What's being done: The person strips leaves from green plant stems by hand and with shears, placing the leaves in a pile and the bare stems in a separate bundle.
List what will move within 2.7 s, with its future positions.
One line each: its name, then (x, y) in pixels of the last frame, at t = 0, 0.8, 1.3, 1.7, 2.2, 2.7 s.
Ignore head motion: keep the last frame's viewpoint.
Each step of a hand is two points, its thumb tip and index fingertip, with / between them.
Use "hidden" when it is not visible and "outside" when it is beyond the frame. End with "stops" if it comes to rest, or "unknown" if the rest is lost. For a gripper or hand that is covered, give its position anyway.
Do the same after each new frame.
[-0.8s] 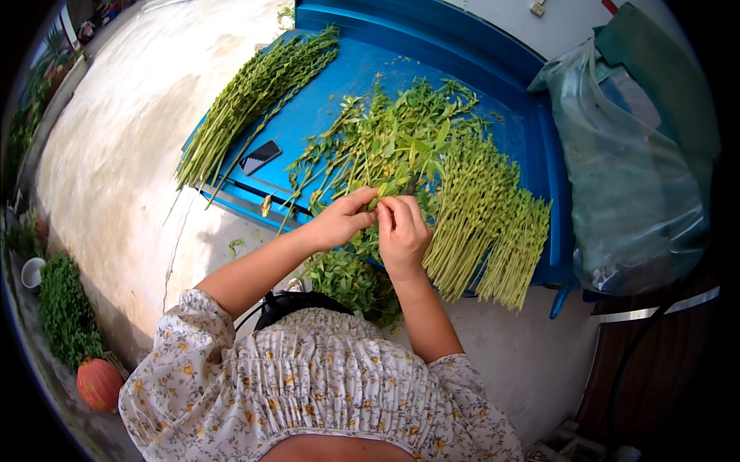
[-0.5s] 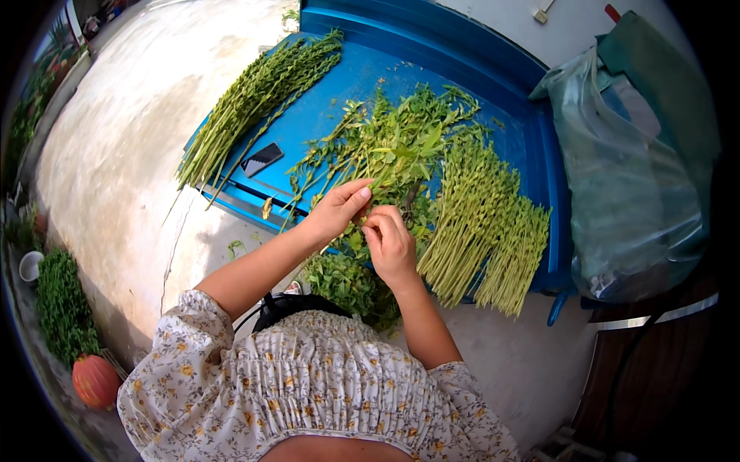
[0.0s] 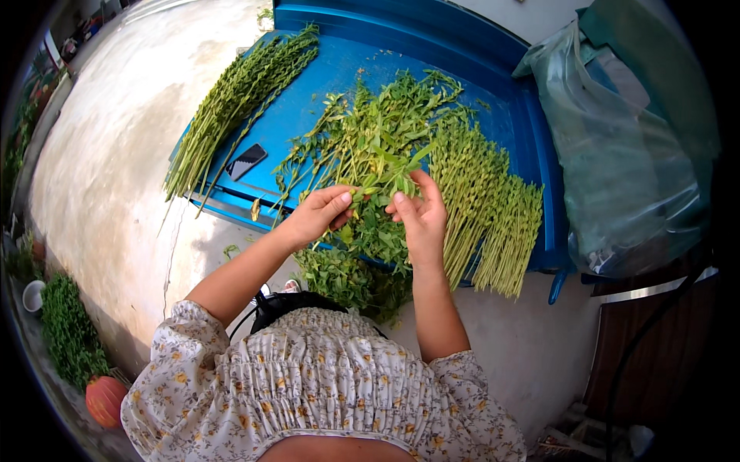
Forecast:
leafy green plant stem: (370, 191) (371, 201) (370, 205) (362, 206) (358, 215) (353, 225)
left hand: (351, 194)/(365, 199) (345, 207)/(349, 196) (343, 218)/(347, 204) (329, 214)/(337, 213) (329, 221)/(336, 216) (324, 229)/(332, 224)
right hand: (397, 195)/(410, 174) (406, 201)/(412, 193) (413, 202)/(414, 189) (400, 211)/(415, 183) (396, 207)/(403, 191) (402, 204)/(399, 200)

